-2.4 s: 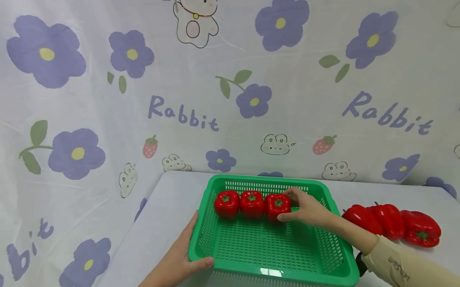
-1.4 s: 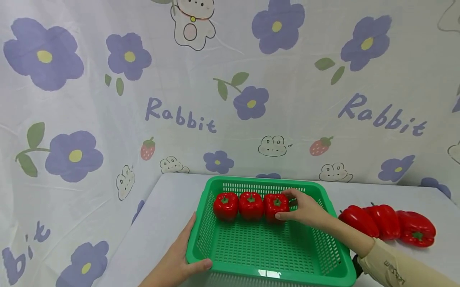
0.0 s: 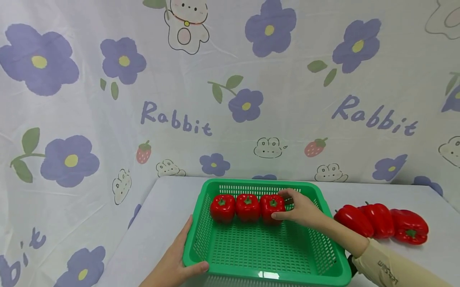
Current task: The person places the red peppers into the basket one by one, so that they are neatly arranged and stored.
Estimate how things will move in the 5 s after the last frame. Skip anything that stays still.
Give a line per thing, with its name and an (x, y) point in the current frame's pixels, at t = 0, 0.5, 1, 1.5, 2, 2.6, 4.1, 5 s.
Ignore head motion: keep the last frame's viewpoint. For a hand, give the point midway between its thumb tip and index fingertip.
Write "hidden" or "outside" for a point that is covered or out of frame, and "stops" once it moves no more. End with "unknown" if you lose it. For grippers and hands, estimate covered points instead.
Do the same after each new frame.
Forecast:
red bell pepper: (354, 220) (354, 220) (354, 220) (354, 220) (352, 224) (351, 224) (351, 216) (351, 210)
right hand: (275, 199) (294, 190) (346, 195) (345, 201) (340, 208) (339, 211) (346, 200) (349, 192)

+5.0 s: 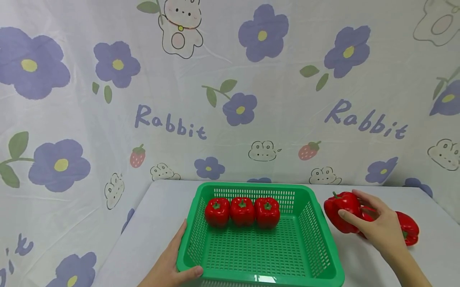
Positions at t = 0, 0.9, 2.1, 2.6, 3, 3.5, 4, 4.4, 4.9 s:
red bell pepper: (343, 212) (338, 210) (322, 215) (299, 225) (259, 232) (229, 234) (220, 234) (216, 235) (216, 237)
right hand: (341, 194) (338, 193) (324, 198) (303, 206) (266, 213) (235, 216) (228, 216) (225, 222) (225, 226)

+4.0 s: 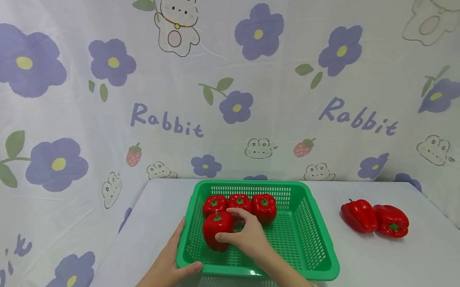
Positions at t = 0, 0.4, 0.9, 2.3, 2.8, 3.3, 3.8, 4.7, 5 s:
right hand: (226, 213) (222, 218) (223, 223) (222, 220) (222, 220) (222, 219) (224, 217) (296, 186) (328, 176)

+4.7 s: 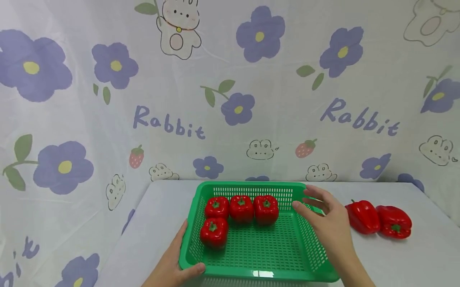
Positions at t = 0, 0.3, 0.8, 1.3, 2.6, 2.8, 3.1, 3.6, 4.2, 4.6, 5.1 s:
right hand: (298, 187) (330, 177) (357, 178) (365, 185) (353, 200) (351, 199) (349, 199) (347, 201) (350, 199) (354, 199) (357, 204)

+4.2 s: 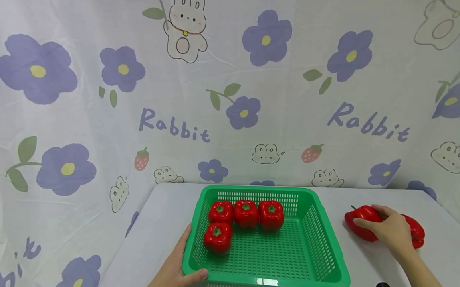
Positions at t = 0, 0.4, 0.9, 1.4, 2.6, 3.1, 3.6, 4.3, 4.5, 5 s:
red bell pepper: (364, 222) (366, 223) (365, 229) (365, 228) (355, 220) (331, 223) (296, 234) (260, 235) (257, 237) (255, 236)
right hand: (358, 205) (362, 206) (365, 211) (368, 211) (360, 203) (334, 207) (298, 216) (264, 223) stops

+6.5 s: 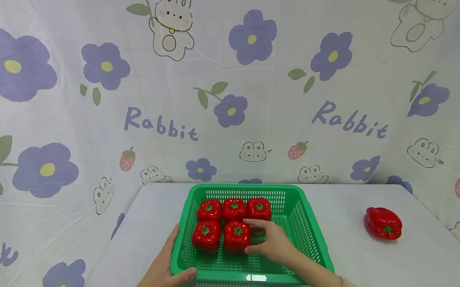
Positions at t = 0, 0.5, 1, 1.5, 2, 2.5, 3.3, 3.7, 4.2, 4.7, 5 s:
right hand: (245, 226) (245, 225) (246, 225) (249, 224) (250, 223) (252, 221) (367, 204) (385, 206) (379, 209) (379, 208) (372, 206)

